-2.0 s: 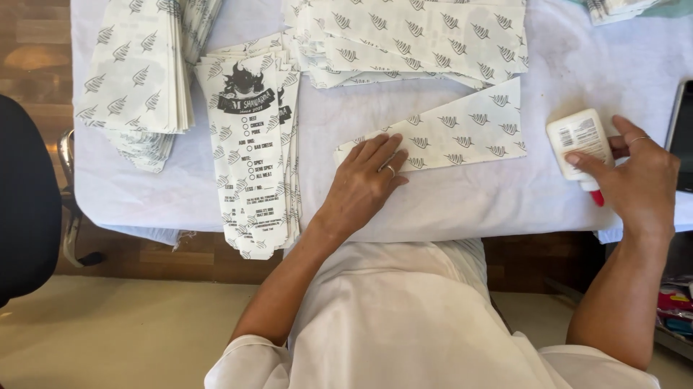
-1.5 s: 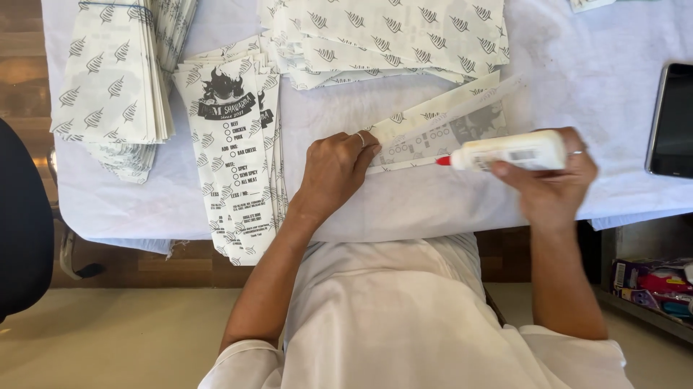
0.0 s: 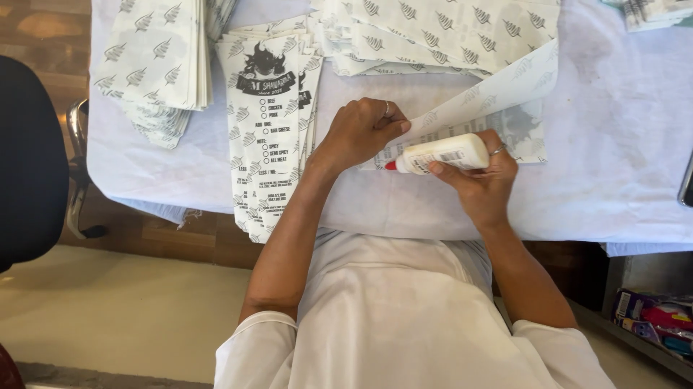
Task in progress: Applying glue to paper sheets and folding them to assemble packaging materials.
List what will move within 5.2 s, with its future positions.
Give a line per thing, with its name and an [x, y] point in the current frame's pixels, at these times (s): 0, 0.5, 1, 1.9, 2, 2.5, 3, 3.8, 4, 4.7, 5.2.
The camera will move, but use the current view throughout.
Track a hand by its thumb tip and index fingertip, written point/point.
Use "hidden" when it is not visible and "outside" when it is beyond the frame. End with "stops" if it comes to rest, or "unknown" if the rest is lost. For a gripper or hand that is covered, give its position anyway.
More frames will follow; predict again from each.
white glue bottle with red tip: [442, 156] [587, 130] [628, 141] [628, 141] [628, 141] [628, 141] [628, 141] [628, 141] [628, 141] [553, 167] [605, 163]
leaf-print paper wrapper: [471, 119] [467, 130] [466, 131] [459, 136] [457, 134] [456, 135] [459, 138] [468, 38] stops
leaf-print paper wrapper: [263, 130] [263, 130] [263, 130] [263, 130] [263, 130] [263, 130] [263, 130] [455, 133] [461, 134] [463, 137] [470, 133]
left hand: [399, 123]/[400, 125] [407, 167]/[412, 158] [404, 163]/[412, 161] [377, 192]/[380, 171] [395, 179]/[381, 185] [435, 179]/[388, 119] [472, 228]/[466, 146] [259, 135]/[243, 111] [371, 153]/[381, 139] [405, 144]/[397, 146] [406, 135]/[399, 135]
right hand: [430, 165]/[458, 147] [582, 128]/[621, 120] [509, 163]/[503, 158] [480, 154]/[489, 97] [481, 154]/[490, 96] [481, 160]/[504, 91] [504, 85]/[535, 65] [505, 162]/[505, 150] [617, 158]/[667, 124] [532, 178]/[579, 166] [584, 163]/[634, 166]

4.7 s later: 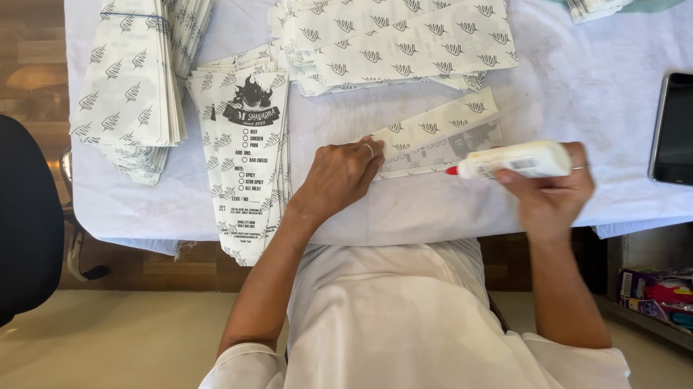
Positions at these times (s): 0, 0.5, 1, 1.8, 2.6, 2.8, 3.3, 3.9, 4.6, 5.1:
white glue bottle with red tip: [513, 162] [564, 152] [551, 152] [374, 167] [574, 124] [574, 124] [574, 124] [574, 124] [574, 124] [559, 111]
leaf-print paper wrapper: [433, 140] [438, 136] [437, 136] [430, 123] [416, 142] [418, 141] [417, 144] [418, 145] [413, 60] [397, 31]
leaf-print paper wrapper: [245, 158] [245, 158] [245, 158] [245, 158] [245, 158] [245, 158] [245, 158] [245, 158] [251, 153] [421, 135]
left hand: [375, 155]/[368, 158] [374, 146]/[368, 147] [369, 142]/[364, 148] [360, 132]/[364, 136] [383, 188]/[397, 172] [383, 191]/[395, 173] [381, 196]/[396, 175] [445, 226]/[425, 152] [244, 167]/[216, 153] [381, 160]/[385, 140]
right hand: [500, 174]/[542, 157] [548, 153]/[594, 151] [540, 154]/[581, 152] [368, 178]/[391, 160] [434, 173]/[431, 140] [433, 203]/[439, 150] [398, 168]/[397, 123] [457, 147]/[487, 90] [442, 79]/[427, 62] [547, 120]/[556, 101]

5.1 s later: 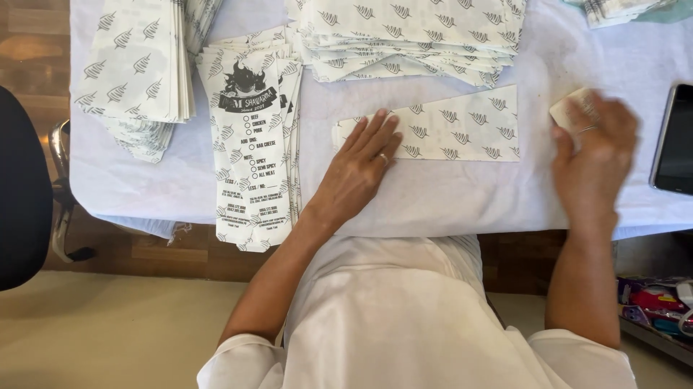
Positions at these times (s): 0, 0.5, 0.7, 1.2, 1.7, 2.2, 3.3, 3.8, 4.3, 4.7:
white glue bottle with red tip: [574, 115] [606, 142] [525, 150] [589, 150] [566, 150] [418, 156] [578, 133] stops
leaf-print paper wrapper: [439, 129] [446, 130] [445, 133] [449, 131] [448, 127] [448, 116] [435, 136] [434, 135] [435, 133] [427, 132]
left hand: [395, 153]/[400, 132] [396, 154]/[394, 150] [390, 133]/[384, 135] [389, 131]/[382, 135] [387, 128]/[380, 134] [378, 122]/[380, 122] [359, 166]/[361, 166] [361, 169]/[362, 174] [372, 169]/[392, 163] [401, 165]/[406, 161]
right hand: [560, 123]/[570, 105] [587, 147]/[618, 134] [506, 161]/[535, 145] [574, 148]/[601, 144] [553, 152]/[582, 143] [405, 169]/[428, 149] [481, 159]/[478, 158] [485, 159]/[483, 155] [464, 162]/[460, 149] [438, 156]/[443, 115]

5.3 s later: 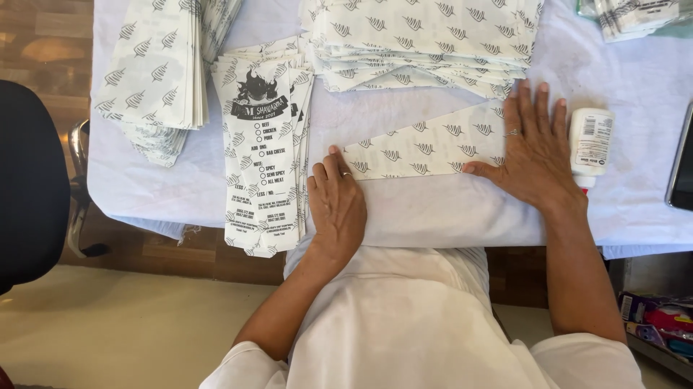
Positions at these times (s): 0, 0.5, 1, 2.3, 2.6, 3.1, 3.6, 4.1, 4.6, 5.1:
white glue bottle with red tip: [589, 147] [589, 147] [589, 147] [554, 169] [487, 167] [610, 176] [512, 170] [397, 170] [598, 143] [590, 146]
leaf-print paper wrapper: [439, 145] [440, 151] [434, 23] [431, 36] stops
leaf-print paper wrapper: [260, 152] [260, 152] [302, 133] [448, 148] [448, 144] [450, 146] [456, 137] [460, 129] [445, 149] [439, 149]
left hand: [336, 176]/[331, 147] [443, 232]/[435, 162] [284, 160]/[261, 137] [389, 156]/[390, 155] [384, 152]/[386, 150] [387, 149]/[387, 151] [383, 143]/[383, 151] [377, 137]/[381, 138] [391, 177]/[387, 178] [358, 181]/[364, 180]
right hand: [462, 166]/[512, 89] [488, 179]/[534, 124] [446, 68]/[463, 18] [555, 181]/[570, 163] [478, 178]/[500, 164] [606, 181]/[639, 169] [507, 177]/[530, 163] [392, 180]/[409, 167] [620, 129]/[640, 116] [486, 181]/[483, 178]

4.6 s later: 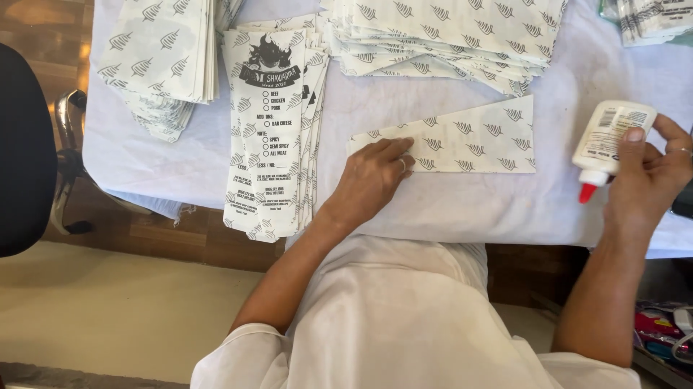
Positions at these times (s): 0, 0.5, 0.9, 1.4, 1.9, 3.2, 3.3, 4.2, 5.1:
leaf-print paper wrapper: [457, 140] [458, 139] [459, 141] [459, 140] [457, 140] [446, 140] [447, 140] [462, 140] [463, 15]
leaf-print paper wrapper: [266, 122] [266, 122] [266, 122] [266, 122] [266, 122] [266, 122] [266, 122] [266, 122] [419, 175]
left hand: [403, 164]/[399, 165] [371, 167]/[377, 165] [371, 170]/[379, 165] [371, 169]/[380, 166] [380, 178]/[401, 169] [391, 157]/[376, 133] [378, 163]/[357, 131] [358, 167]/[362, 128] [384, 189]/[374, 188]
right hand: [635, 130]/[655, 119] [500, 174]/[498, 170] [501, 169]/[499, 171] [500, 167]/[501, 170] [474, 191]/[469, 166] [451, 171]/[466, 110] [466, 171]/[497, 100] [475, 170]/[544, 104] [517, 70]/[524, 44]

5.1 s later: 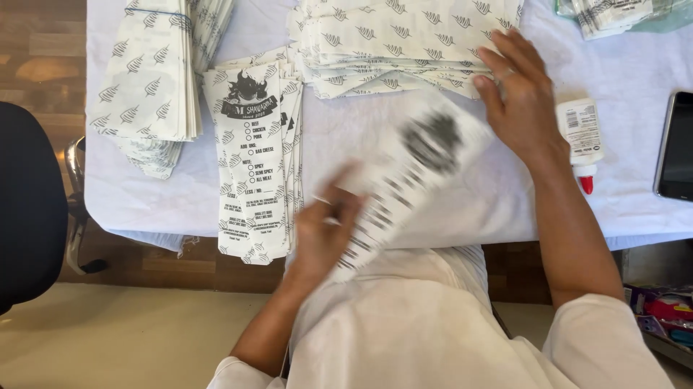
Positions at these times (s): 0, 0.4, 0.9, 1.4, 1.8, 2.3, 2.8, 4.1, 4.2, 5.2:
white glue bottle with red tip: [580, 136] [580, 136] [578, 134] [540, 165] [498, 161] [586, 159] [468, 163] [579, 135] stops
leaf-print paper wrapper: [395, 184] [421, 97] [435, 142] [443, 145] [439, 143] [443, 144] [440, 136] [433, 146] [432, 146] [424, 149]
left hand: [363, 200]/[354, 201] [237, 166]/[204, 144] [394, 176]/[396, 156] [384, 155]/[379, 159] [378, 147]/[374, 154] [378, 144]/[373, 153] [372, 141]/[374, 143] [395, 169]/[392, 142] [395, 168]/[393, 141] [394, 174]/[392, 143]
right hand: [479, 74]/[482, 49] [459, 105]/[440, 99] [565, 156]/[614, 122] [526, 174]/[560, 158] [484, 170]/[513, 157] [574, 159]/[614, 154] [455, 172]/[484, 156] [530, 137]/[526, 121] [482, 153]/[476, 139] [449, 167]/[449, 112]

